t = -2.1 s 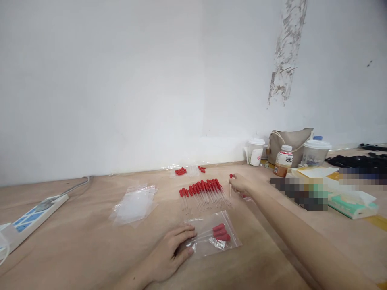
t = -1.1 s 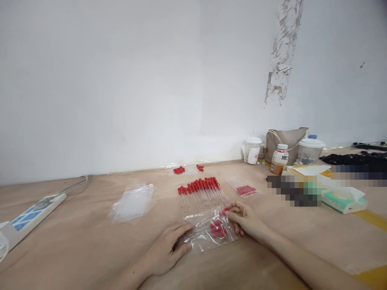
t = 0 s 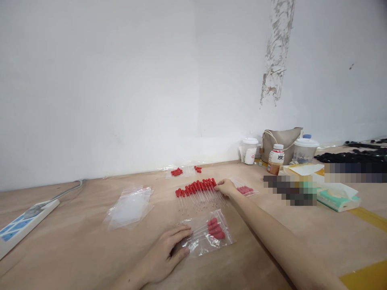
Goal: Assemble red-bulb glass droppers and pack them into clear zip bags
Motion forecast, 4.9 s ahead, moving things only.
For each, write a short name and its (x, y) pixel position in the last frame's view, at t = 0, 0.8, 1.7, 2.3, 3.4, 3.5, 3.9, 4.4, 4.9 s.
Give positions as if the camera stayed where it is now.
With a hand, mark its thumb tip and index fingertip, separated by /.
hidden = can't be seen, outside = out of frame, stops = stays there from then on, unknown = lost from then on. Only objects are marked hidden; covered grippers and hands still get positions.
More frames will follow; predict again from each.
clear zip bag: (206, 233) (206, 233) (208, 234) (207, 233) (239, 185) (236, 189) (231, 186) (239, 189) (239, 189)
clear zip bag: hidden hidden hidden hidden (130, 204) (129, 203) (128, 202) (199, 238) (200, 237)
red-bulb glass dropper: (218, 193) (235, 205) (220, 217) (205, 223) hidden hidden hidden hidden hidden
right hand: (215, 188)/(217, 186) (235, 201)/(241, 193) (231, 206)/(232, 205) (220, 214)/(220, 209) (247, 176)/(249, 177) (245, 183)/(249, 184) (233, 186)/(232, 184) (218, 191)/(217, 186) (223, 193)/(225, 178)

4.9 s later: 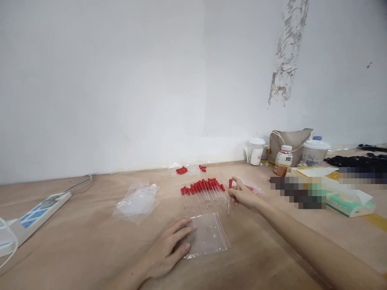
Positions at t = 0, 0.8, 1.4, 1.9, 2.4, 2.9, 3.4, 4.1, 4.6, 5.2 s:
red-bulb glass dropper: (229, 196) (236, 207) (214, 225) (199, 233) (203, 231) stops
red-bulb glass dropper: hidden hidden hidden hidden hidden (226, 195) (230, 192) (216, 222) (204, 228) (204, 227)
right hand: (229, 193)/(230, 178) (233, 203)/(241, 191) (225, 224)/(223, 220) (213, 230)/(211, 228) (220, 226)/(218, 225) (230, 198)/(229, 198) (225, 188)/(227, 178) (227, 217)/(226, 215) (221, 222)/(217, 225) (218, 188)/(219, 186)

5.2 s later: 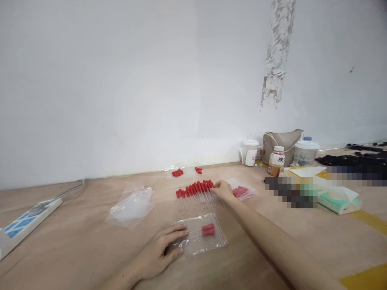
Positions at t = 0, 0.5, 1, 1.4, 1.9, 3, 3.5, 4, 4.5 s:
red-bulb glass dropper: (216, 194) (216, 188) (233, 209) (224, 213) (210, 224) hidden hidden hidden hidden
red-bulb glass dropper: hidden hidden hidden hidden hidden (219, 195) (229, 199) (223, 212) (210, 226)
right hand: (214, 190)/(214, 188) (212, 183)/(214, 187) (233, 202)/(240, 193) (229, 205)/(232, 204) (219, 221)/(219, 217) (218, 193)/(216, 189) (225, 195)/(230, 184) (227, 204)/(233, 203) (219, 225)/(220, 221)

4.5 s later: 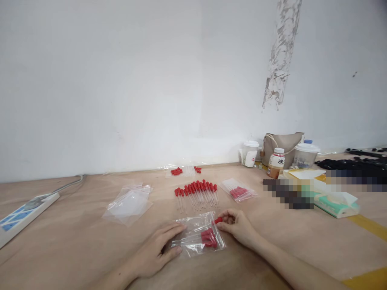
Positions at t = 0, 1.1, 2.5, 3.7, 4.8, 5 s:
clear zip bag: (200, 234) (200, 235) (199, 233) hidden (236, 189) (236, 189)
clear zip bag: hidden hidden hidden (127, 203) (187, 253) (195, 249)
red-bulb glass dropper: (208, 226) (197, 229) hidden hidden hidden hidden
red-bulb glass dropper: (217, 196) hidden (194, 225) hidden hidden hidden
left hand: (179, 249)/(186, 227) (179, 249)/(189, 234) (179, 248)/(187, 228) (140, 212)/(131, 204) (171, 239)/(183, 235) (183, 267)/(193, 239)

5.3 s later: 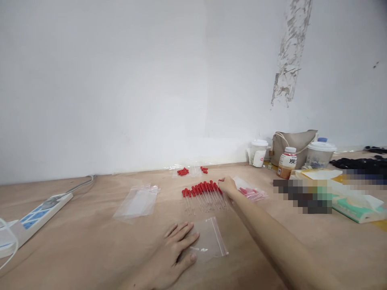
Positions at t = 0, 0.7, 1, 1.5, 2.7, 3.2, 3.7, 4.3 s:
red-bulb glass dropper: (224, 192) (231, 218) (218, 225) (207, 234) (206, 238) stops
red-bulb glass dropper: hidden hidden hidden hidden (225, 199) (232, 194) (235, 209) (212, 228)
left hand: (194, 257)/(201, 233) (194, 256)/(199, 230) (194, 256)/(198, 228) (196, 253)/(203, 228) (188, 245)/(195, 230) (189, 246)/(196, 231) (189, 245)/(196, 233) (188, 245)/(194, 226)
right hand: (219, 182)/(219, 183) (237, 201)/(239, 200) (227, 215)/(230, 214) (219, 230)/(219, 227) (229, 194)/(228, 191) (231, 189)/(230, 180) (236, 204)/(242, 196) (224, 224)/(221, 219)

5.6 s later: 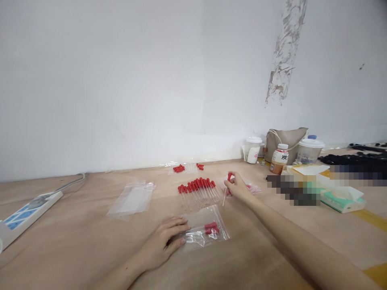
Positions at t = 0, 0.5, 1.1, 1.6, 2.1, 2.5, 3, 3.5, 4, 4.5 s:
red-bulb glass dropper: (227, 188) (234, 204) (209, 220) (201, 226) hidden hidden hidden hidden hidden hidden
red-bulb glass dropper: hidden hidden hidden (218, 192) (227, 197) (235, 202) (217, 215) (201, 222) (198, 219) (198, 219)
left hand: (185, 239)/(192, 227) (185, 238)/(192, 229) (184, 238)/(190, 221) (185, 239)/(192, 225) (185, 239)/(192, 226) (185, 239)/(192, 226) (185, 238)/(190, 219) (185, 238)/(189, 219) (185, 239)/(192, 227) (185, 238)/(191, 224)
right hand: (226, 181)/(228, 175) (235, 196)/(241, 192) (222, 218)/(221, 215) (224, 205)/(221, 205) unknown

